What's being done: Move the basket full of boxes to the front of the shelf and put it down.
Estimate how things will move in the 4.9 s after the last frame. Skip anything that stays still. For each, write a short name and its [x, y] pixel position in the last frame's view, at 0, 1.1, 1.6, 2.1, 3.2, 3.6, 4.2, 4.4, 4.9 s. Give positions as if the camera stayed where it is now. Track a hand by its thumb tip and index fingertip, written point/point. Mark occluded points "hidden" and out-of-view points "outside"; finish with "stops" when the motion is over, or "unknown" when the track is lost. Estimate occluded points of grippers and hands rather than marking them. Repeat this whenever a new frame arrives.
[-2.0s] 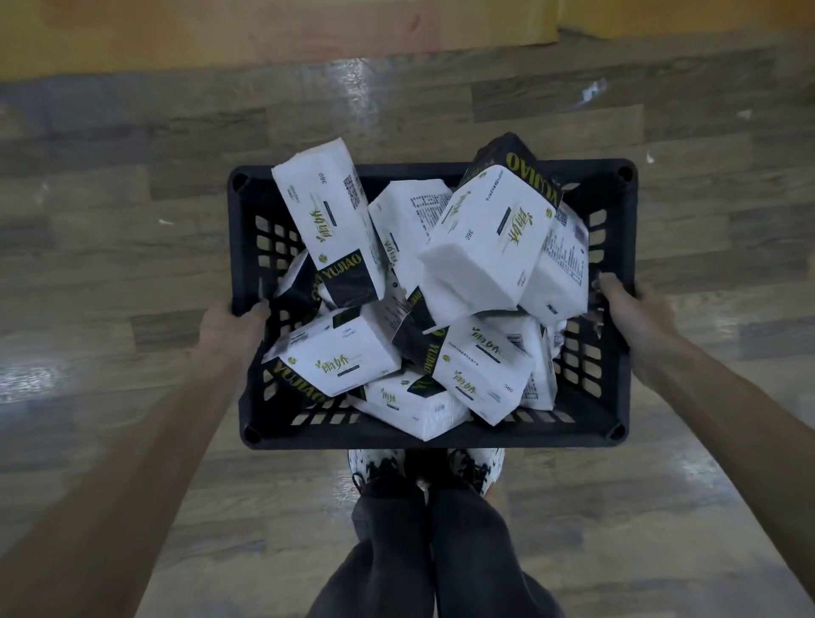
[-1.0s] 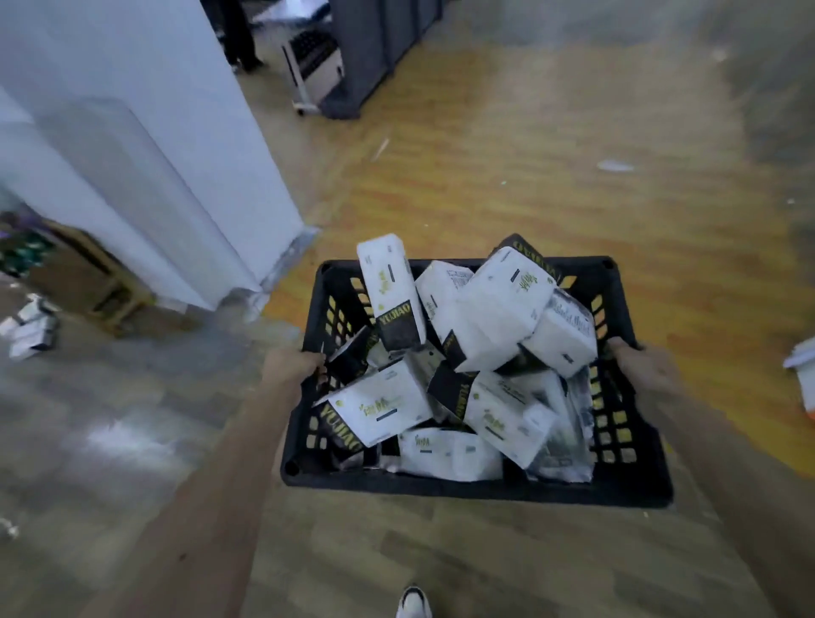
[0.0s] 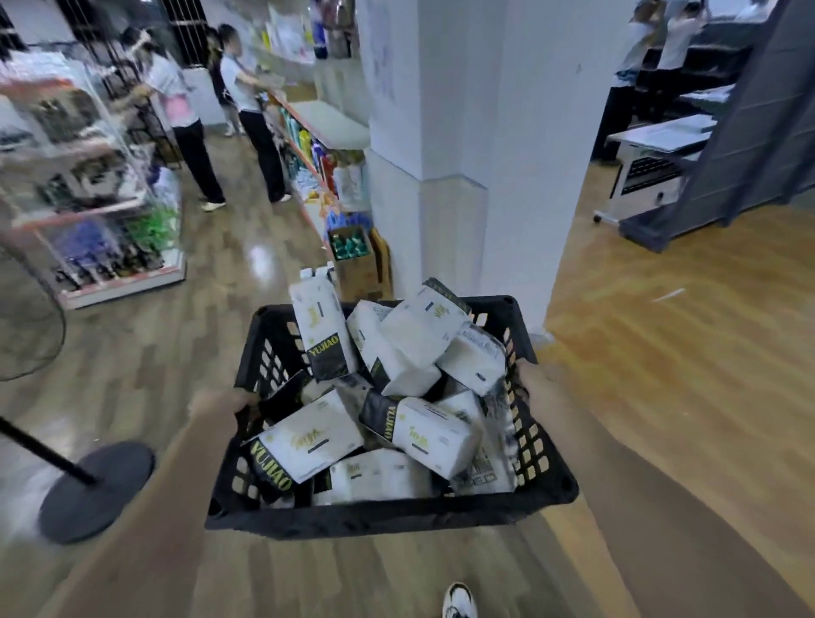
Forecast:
black plastic basket: [388, 414] [234, 250] [200, 221] [185, 199] [202, 166] [201, 154] [213, 141] [221, 142] [238, 128]
left hand: [258, 404]/[248, 411] [154, 268]/[149, 270] [131, 236]/[131, 228] [128, 208]/[124, 204] [159, 164]/[156, 168] [166, 154]/[162, 153] [184, 139]/[181, 142] [193, 141]/[190, 145] [223, 124]/[219, 121]
right hand: [516, 363]/[514, 377] [301, 216]/[310, 227] [260, 199]/[264, 207] [238, 180]/[241, 185] [247, 157]/[255, 169] [244, 152]/[247, 154] [252, 141]/[252, 143] [258, 140]/[258, 142] [271, 139]/[271, 143]

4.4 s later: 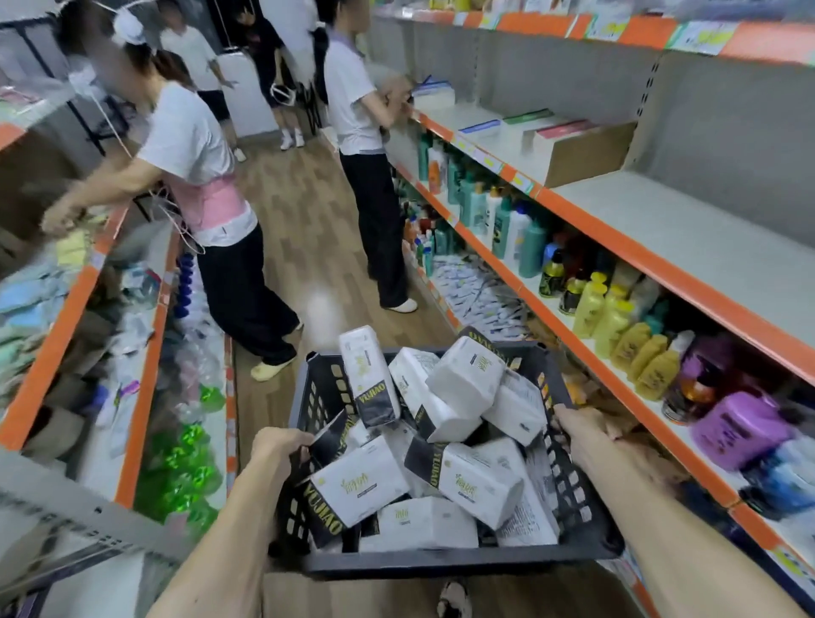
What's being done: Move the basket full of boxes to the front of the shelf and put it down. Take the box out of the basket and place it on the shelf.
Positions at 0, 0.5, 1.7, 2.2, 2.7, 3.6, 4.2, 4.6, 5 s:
black plastic basket: [439, 459] [478, 359] [469, 366] [463, 419] [475, 422] [524, 402] stops
white and black tissue pack: [369, 376] [369, 376] [369, 376] [369, 376] [369, 376] [496, 375] [508, 326] [540, 140] [548, 3]
white and black tissue pack: [467, 372] [467, 372] [467, 372] [467, 372] [467, 372] [516, 414] [531, 368] [602, 291] [689, 257]
left hand: [315, 442]/[301, 449] [399, 314]/[392, 311] unknown
right hand: [558, 408]/[559, 415] [596, 389]/[591, 399] [541, 428]/[525, 432] [512, 469]/[500, 478] [521, 474]/[514, 479] [508, 400]/[514, 425] [523, 357]/[538, 384] [578, 278]/[624, 316] [657, 254]/[703, 282]

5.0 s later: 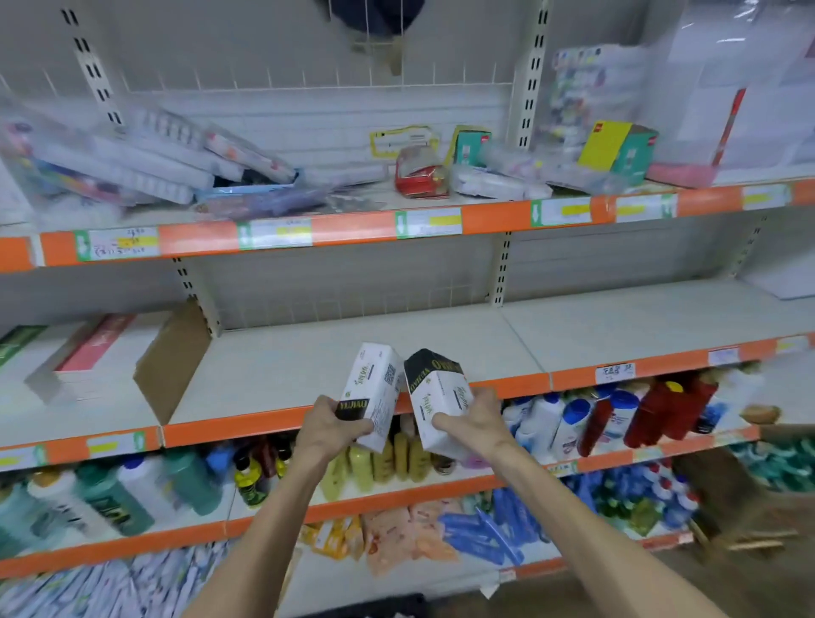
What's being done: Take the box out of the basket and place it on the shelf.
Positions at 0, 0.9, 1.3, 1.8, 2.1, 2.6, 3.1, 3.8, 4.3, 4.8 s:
white and black tissue pack: [369, 395] [408, 342] [405, 343] [407, 346] [400, 349] [393, 341] [372, 317] [396, 314] [410, 316] [410, 316]
white and black tissue pack: [439, 400] [469, 334] [474, 347] [466, 351] [466, 352] [458, 341] [432, 317] [456, 311] [469, 307] [471, 310]
left hand: [374, 424]/[346, 416] [387, 371]/[374, 343] [387, 352]/[386, 345] [386, 352]/[382, 344] [389, 366]/[363, 357] [382, 352]/[361, 351] [362, 328]/[349, 329] [385, 328]/[373, 320] [403, 343]/[375, 328] [398, 411]/[396, 411]
right hand: [430, 422]/[458, 406] [484, 348]/[487, 314] [501, 352]/[481, 326] [486, 355]/[472, 332] [481, 354]/[496, 326] [472, 344]/[479, 323] [458, 318]/[449, 297] [481, 314]/[473, 292] [494, 317]/[492, 289] [493, 390]/[486, 369]

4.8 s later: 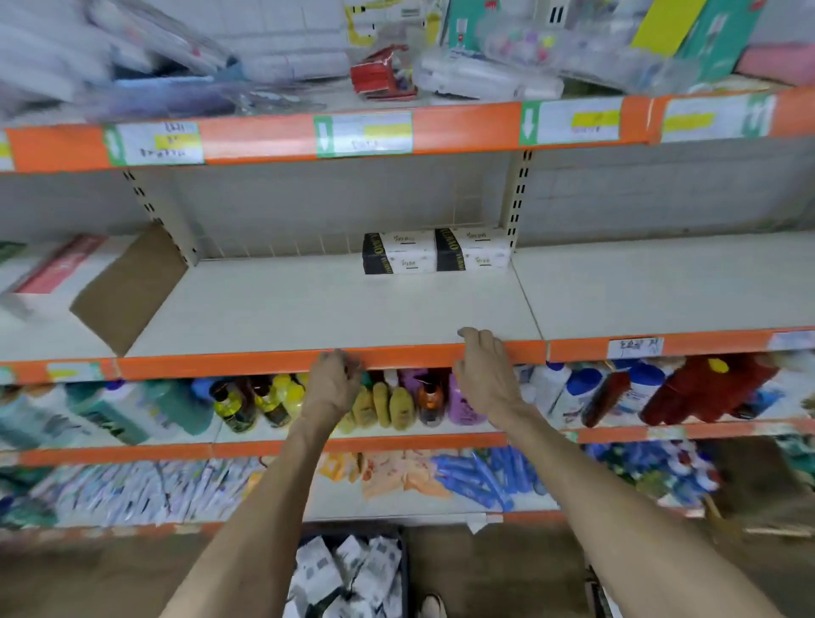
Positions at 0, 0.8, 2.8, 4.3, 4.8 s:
white and black tissue pack: [318, 564] [318, 564] [287, 453] [405, 306] [408, 287]
white and black tissue pack: [378, 570] [378, 570] [397, 463] [494, 298] [495, 295]
left hand: [353, 370]/[354, 369] outside [305, 420]/[304, 433] [349, 284]/[336, 294] [411, 310]/[400, 274]
right hand: [466, 358]/[464, 331] outside/[363, 602] [371, 506]/[416, 487] [512, 320]/[525, 277] [491, 303]/[526, 283]

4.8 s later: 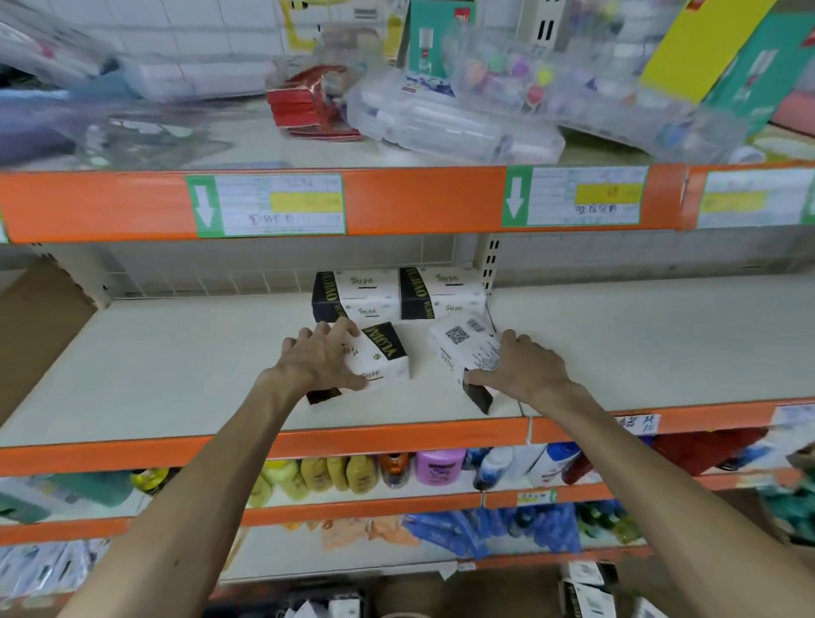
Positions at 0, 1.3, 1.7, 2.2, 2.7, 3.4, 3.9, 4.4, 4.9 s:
white and black tissue pack: [360, 361] [356, 356] [355, 355] [355, 356] [353, 355] [360, 333] stops
white and black tissue pack: [469, 357] [477, 342] [460, 357] [457, 350] [469, 365] [449, 329] stops
left hand: [366, 382]/[354, 334] [335, 364]/[315, 338] [334, 365]/[315, 338] [332, 366]/[313, 337] [332, 363]/[305, 336] [341, 341]/[329, 351] [350, 350]/[311, 358] [352, 359]/[302, 351] [293, 496]/[283, 477]
right hand: [464, 376]/[504, 346] [456, 337]/[476, 327] [513, 347]/[528, 372] [456, 394]/[435, 367] [513, 376]/[485, 341] [455, 338]/[476, 308] [459, 337]/[476, 307] [460, 339]/[478, 304] [486, 461]/[501, 428]

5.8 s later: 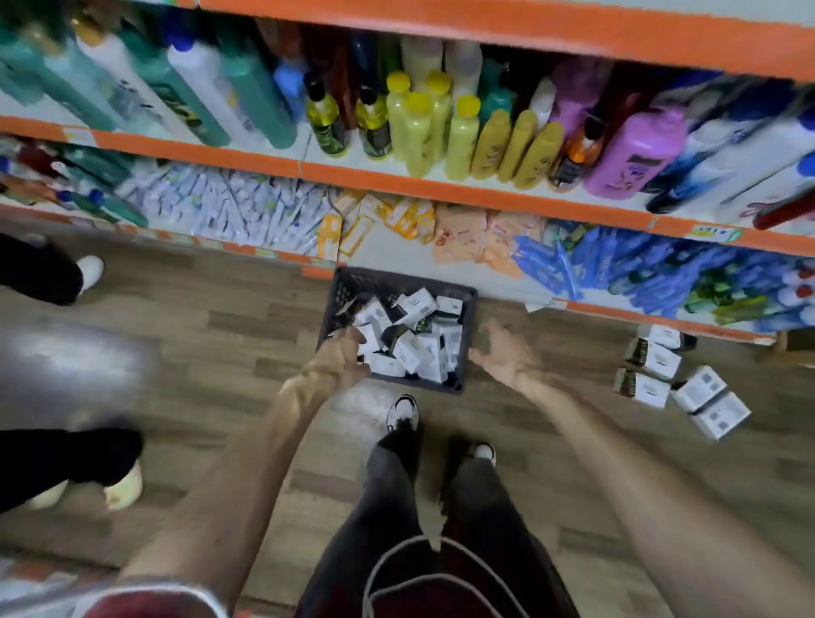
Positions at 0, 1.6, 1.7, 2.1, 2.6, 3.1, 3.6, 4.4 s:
white and black tissue pack: [364, 339] hidden [412, 241] [636, 96] outside outside outside outside
white and black tissue pack: [406, 348] [456, 286] [494, 248] outside outside outside outside outside
right hand: [472, 346]/[482, 332] [459, 318]/[494, 295] [495, 288]/[533, 258] [796, 230]/outside outside outside outside outside

